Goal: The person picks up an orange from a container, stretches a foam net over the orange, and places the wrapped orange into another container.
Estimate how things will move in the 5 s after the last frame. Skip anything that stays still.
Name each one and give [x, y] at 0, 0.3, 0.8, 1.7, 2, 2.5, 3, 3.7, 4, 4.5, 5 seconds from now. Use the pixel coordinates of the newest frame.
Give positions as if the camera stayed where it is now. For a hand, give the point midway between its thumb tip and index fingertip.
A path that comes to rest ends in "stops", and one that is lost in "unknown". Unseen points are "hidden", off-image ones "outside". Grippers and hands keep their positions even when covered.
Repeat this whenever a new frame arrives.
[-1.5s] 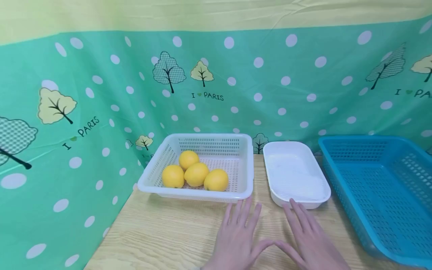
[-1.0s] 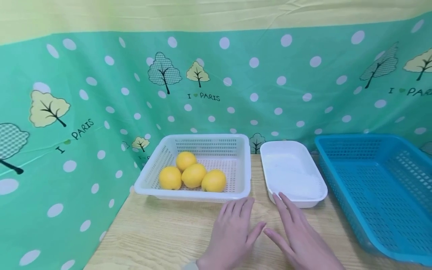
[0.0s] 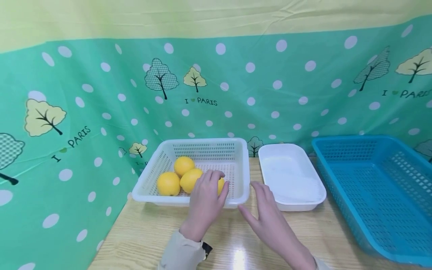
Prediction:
orange: [218, 185] [218, 185] [218, 185] [218, 184] [219, 184] [220, 184] [223, 184] [224, 183] [224, 179] [226, 174] [238, 183]
left hand: [224, 181] [220, 178] [219, 179] [217, 183] [218, 184] [218, 184] [218, 185] [219, 183] [218, 177] [218, 172] [227, 182]

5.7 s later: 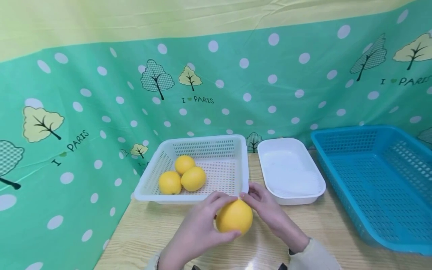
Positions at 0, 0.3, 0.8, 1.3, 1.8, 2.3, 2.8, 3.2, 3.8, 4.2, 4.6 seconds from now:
orange: [234, 218] [243, 232] [252, 244] [257, 248] [257, 249] [257, 250] [258, 250] [258, 249] [259, 248] [260, 246] [262, 250]
white foam net: [294, 181] [294, 181] [294, 181] [294, 181] [294, 181] [294, 181] [294, 181] [282, 182] [284, 176] [285, 179] [284, 192]
left hand: [237, 218] [247, 233] [257, 246] [261, 250] [261, 252] [262, 253] [263, 253] [263, 253] [264, 251] [266, 245] [265, 245]
right hand: [239, 188] [238, 188] [239, 188] [240, 188] [251, 181] [271, 173] [278, 178] [281, 177] [288, 166] [280, 170] [280, 173]

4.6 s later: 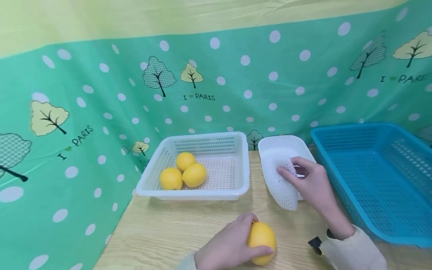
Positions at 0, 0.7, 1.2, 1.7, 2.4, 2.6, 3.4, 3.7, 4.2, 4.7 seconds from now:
white foam net: [283, 184] [280, 197] [280, 200] [276, 195] [276, 195] [275, 196] [268, 194] [269, 190] [263, 187] [262, 189]
left hand: [265, 239] [271, 237] [269, 226] [261, 213] [256, 216] [252, 214] [251, 212] [254, 214] stops
right hand: [280, 169] [277, 180] [273, 180] [271, 179] [276, 180] [286, 179] [257, 220] [259, 217] [262, 214] [267, 212]

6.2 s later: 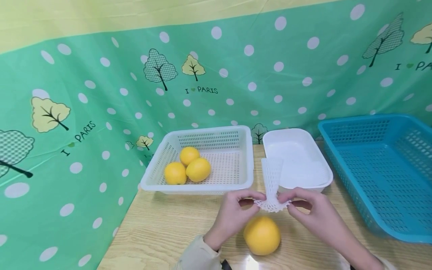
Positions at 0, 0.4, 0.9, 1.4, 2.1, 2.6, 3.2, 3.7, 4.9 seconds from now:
orange: [262, 235] [262, 235] [262, 235] [261, 241] [259, 238] [258, 241] [261, 245] [262, 245] [269, 227]
white foam net: [272, 185] [282, 196] [284, 204] [282, 206] [274, 206] [271, 209] stops
left hand: [260, 205] [266, 211] [265, 215] [265, 235] [260, 229] [257, 238] [261, 237] [262, 236] [267, 223]
right hand: [282, 206] [286, 220] [283, 230] [281, 233] [275, 239] [272, 243] [269, 229] [268, 232] [273, 220]

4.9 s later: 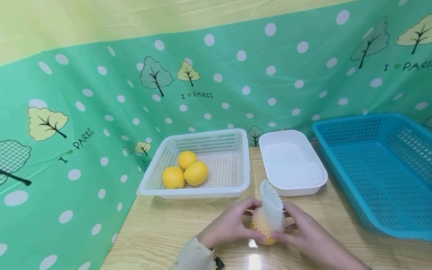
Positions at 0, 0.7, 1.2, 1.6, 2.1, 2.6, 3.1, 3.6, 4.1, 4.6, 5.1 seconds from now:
white foam net: [271, 211] [267, 216] [265, 217] stops
left hand: [265, 224] [265, 221] [266, 226] [266, 227] [265, 227] [264, 230] [265, 226] [263, 229] [263, 232] stops
right hand: [270, 221] [269, 224] [273, 220] [274, 213] [273, 212] [275, 212] [276, 212] [276, 214] [276, 216] [266, 221] [270, 226]

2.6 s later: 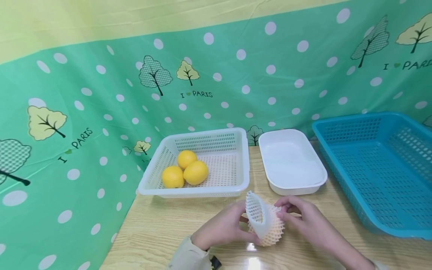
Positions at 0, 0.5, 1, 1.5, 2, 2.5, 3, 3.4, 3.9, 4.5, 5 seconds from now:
left hand: [264, 229] [265, 225] [263, 228] [262, 231] [265, 230] [265, 232] [265, 232] [263, 233] [262, 235] [261, 235] [263, 220]
right hand: [275, 211] [276, 211] [276, 213] [276, 216] [266, 220] [269, 225] [271, 226] [271, 228] [270, 229] [270, 227] [266, 221]

